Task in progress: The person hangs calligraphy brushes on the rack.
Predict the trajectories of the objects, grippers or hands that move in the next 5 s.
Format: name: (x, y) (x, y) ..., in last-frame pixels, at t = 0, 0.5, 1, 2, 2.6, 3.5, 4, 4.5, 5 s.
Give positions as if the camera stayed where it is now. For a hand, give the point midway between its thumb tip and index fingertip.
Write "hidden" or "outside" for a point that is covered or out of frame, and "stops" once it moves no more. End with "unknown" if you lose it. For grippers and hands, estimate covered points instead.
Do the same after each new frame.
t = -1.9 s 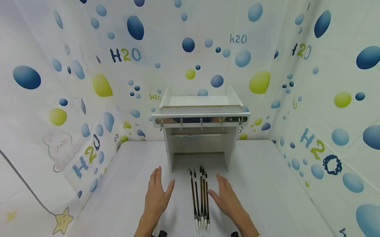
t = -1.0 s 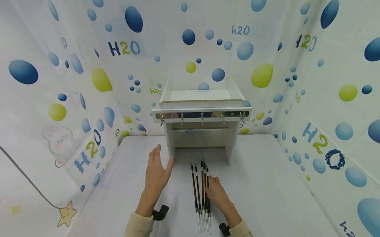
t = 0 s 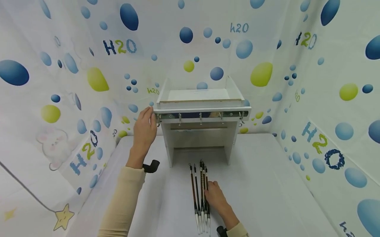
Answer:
calligraphy brush with reddish-brown handle: (208, 199) (207, 200) (206, 200) (209, 194) (220, 182) (236, 161) (240, 160) stops
right hand: (202, 187) (201, 188) (201, 189) (203, 185) (214, 172) (233, 156) (236, 155) stops

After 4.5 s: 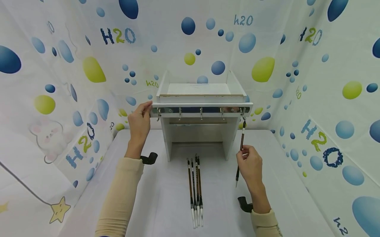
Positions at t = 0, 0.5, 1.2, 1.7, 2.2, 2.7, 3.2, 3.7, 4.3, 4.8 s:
calligraphy brush with reddish-brown handle: (240, 156) (239, 154) (237, 144) (237, 143) stops
right hand: (237, 150) (235, 149) (233, 144) (232, 142) (233, 141) (232, 143) (218, 155) (203, 169) (197, 178) (196, 181)

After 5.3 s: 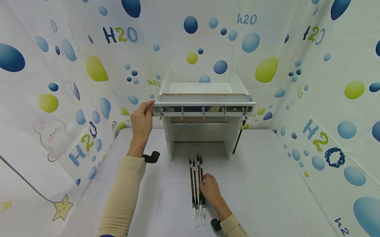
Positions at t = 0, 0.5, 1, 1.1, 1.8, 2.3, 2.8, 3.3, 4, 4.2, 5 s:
calligraphy brush with dark brown handle: (202, 190) (203, 191) (206, 185) (207, 183) (211, 170) (214, 163) (218, 158) (220, 157) (221, 156) (221, 156) (221, 150)
right hand: (198, 180) (198, 186) (201, 179) (202, 177) (206, 166) (210, 161) (214, 157) (216, 157) (216, 155) stops

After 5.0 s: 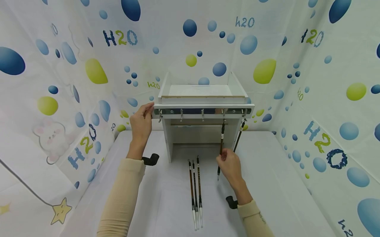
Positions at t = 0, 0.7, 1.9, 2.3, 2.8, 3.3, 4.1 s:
calligraphy brush with dark brown handle: (221, 153) (220, 146) stops
right hand: (216, 155) (215, 150) (216, 148) (214, 154) (205, 167) (198, 179) (195, 185)

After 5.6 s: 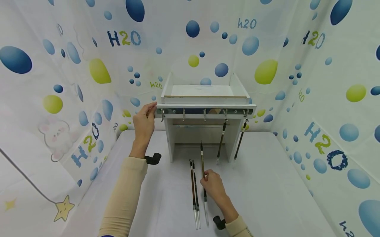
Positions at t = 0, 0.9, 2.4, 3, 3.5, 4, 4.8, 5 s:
calligraphy brush with golden-brown handle: (204, 181) (205, 170) (206, 160) (207, 159) (206, 158) (205, 152) (204, 147) (204, 148)
right hand: (199, 177) (200, 170) (202, 164) (202, 162) (202, 161) (200, 159) (199, 154) (199, 154)

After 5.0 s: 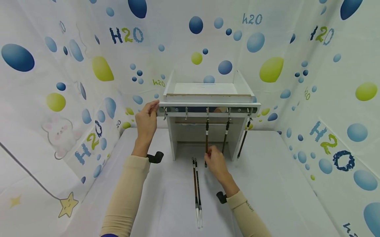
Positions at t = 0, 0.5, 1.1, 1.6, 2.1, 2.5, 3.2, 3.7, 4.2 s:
left hand: (153, 103) (153, 103) (153, 103) (154, 103) (154, 103) (153, 103) (150, 126) (173, 160) (188, 177)
right hand: (202, 152) (202, 153) (219, 138) (243, 115) (251, 104) stops

